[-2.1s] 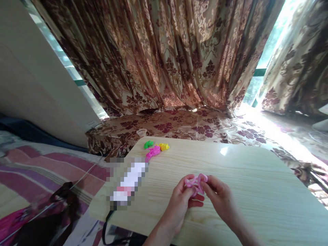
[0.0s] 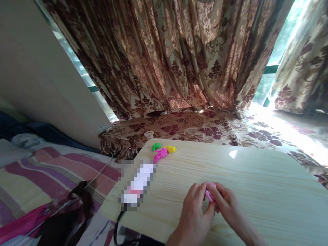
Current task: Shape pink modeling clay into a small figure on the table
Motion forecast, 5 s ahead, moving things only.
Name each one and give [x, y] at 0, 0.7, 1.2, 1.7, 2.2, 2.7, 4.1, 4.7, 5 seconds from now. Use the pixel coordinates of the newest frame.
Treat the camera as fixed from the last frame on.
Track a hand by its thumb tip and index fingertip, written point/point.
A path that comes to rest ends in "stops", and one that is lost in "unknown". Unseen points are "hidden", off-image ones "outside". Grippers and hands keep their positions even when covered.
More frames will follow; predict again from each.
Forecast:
light pink modeling clay: [210, 195] [209, 195] [206, 199] [208, 198] [208, 201] [214, 203] [205, 168] [213, 177] [210, 182]
left hand: [213, 200]/[215, 186] [204, 184]/[217, 200] [201, 184]/[207, 202] [204, 187]/[213, 201] [202, 186]/[215, 207] [208, 196]/[219, 210] [207, 168]/[208, 167] [215, 177]/[217, 173] [215, 185]/[217, 180]
right hand: [209, 185]/[205, 195] [211, 193]/[208, 195] [210, 198]/[209, 203] [209, 205]/[204, 193] [211, 209]/[206, 192] [211, 209]/[207, 196] [212, 167]/[208, 165] [218, 176]/[214, 174] [214, 184]/[213, 174]

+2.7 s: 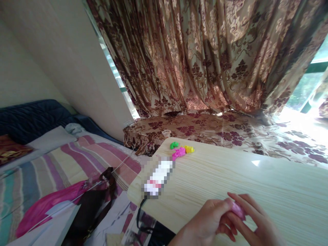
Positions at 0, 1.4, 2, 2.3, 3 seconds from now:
light pink modeling clay: [237, 210] [226, 172] [235, 183] [231, 187] [232, 184]
left hand: [231, 201]/[243, 218] [230, 172]/[230, 172] [238, 184]/[239, 180] [237, 191]/[239, 187] [241, 189]/[239, 179]
right hand: [233, 214]/[229, 201] [235, 172]/[229, 169] [241, 182]/[236, 180] [236, 190]/[234, 180] [236, 182]/[234, 178]

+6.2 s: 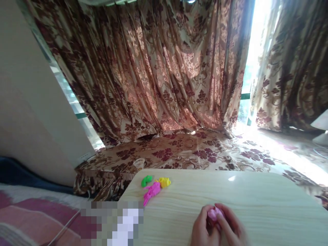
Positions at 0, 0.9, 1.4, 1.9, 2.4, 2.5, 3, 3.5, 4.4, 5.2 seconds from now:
light pink modeling clay: [215, 214] [212, 214] [213, 205] [212, 207] [211, 223] [212, 226] [213, 235] [212, 231] [216, 235] [217, 233]
left hand: [222, 223]/[220, 210] [218, 219]/[220, 214] [213, 202]/[216, 204] [209, 204]/[210, 199] [208, 220]/[214, 228] [209, 223]/[215, 230] [213, 232]/[216, 230] [216, 238]/[216, 228] [217, 237]/[217, 230] [215, 235]/[220, 236]
right hand: [219, 216]/[216, 208] [215, 207]/[213, 214] [216, 204]/[212, 208] [214, 214]/[211, 204] [211, 232]/[208, 211] [211, 234]/[208, 211] [214, 244]/[208, 224] [214, 241]/[210, 220] [221, 233]/[216, 226] [221, 231]/[216, 215]

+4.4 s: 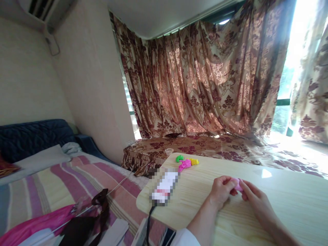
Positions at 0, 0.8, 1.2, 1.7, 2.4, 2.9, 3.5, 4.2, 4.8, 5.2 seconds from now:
light pink modeling clay: [237, 184] [238, 185] [238, 182] [240, 187] [241, 179] [243, 179] [240, 178] [233, 179] [236, 181] [227, 180]
left hand: [237, 181]/[238, 183] [236, 180]/[240, 186] [234, 178]/[235, 181] [234, 180]/[240, 180] [238, 177]/[240, 178] [241, 178]/[241, 177] [237, 175]/[240, 177] [231, 170]/[235, 183] [234, 171]/[239, 179] [225, 167]/[228, 181]
right hand: [241, 182]/[237, 183] [241, 183]/[238, 179] [234, 186]/[234, 176] [236, 186]/[234, 191] [243, 179]/[239, 179] [250, 177]/[244, 179] [244, 180]/[238, 173] [240, 182]/[237, 180] [238, 184]/[235, 179] [243, 185]/[236, 178]

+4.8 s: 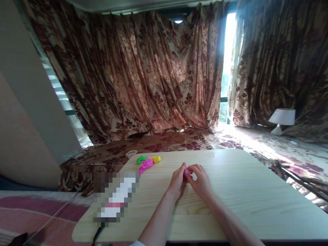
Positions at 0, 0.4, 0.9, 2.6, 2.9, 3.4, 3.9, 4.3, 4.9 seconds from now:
light pink modeling clay: [187, 172] [180, 173] [201, 168] [180, 177] [180, 175] [197, 169] [195, 170] [192, 167] [191, 170]
left hand: [184, 163]/[189, 169] [178, 162]/[180, 174] [186, 163]/[195, 165] [182, 165]/[185, 166] [175, 162]/[182, 172] [192, 168]/[192, 165] [193, 169]/[195, 167] [189, 166]/[193, 168] [189, 166]/[191, 169]
right hand: [188, 174]/[185, 171] [191, 174]/[186, 170] [203, 162]/[198, 163] [192, 170]/[190, 168] [189, 176]/[184, 172] [197, 166]/[194, 167] [197, 166]/[190, 164] [195, 166]/[191, 170] [193, 169]/[191, 173]

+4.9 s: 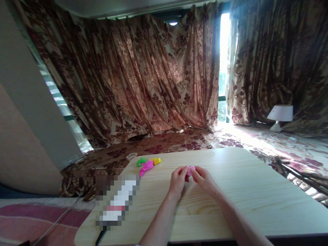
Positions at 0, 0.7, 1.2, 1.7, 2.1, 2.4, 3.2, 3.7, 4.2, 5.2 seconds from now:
light pink modeling clay: [191, 170] [194, 170] [189, 170] [193, 170] [191, 170] [197, 169] [193, 171] [192, 170] [191, 171] [194, 170]
right hand: [192, 169]/[190, 174] [196, 165]/[191, 171] [193, 170]/[189, 167] [193, 168]/[190, 174] [190, 172]/[189, 167] [196, 166]/[194, 170] [191, 170]/[190, 169] [193, 170]/[191, 166] [191, 171]/[189, 170] [191, 171]/[190, 170]

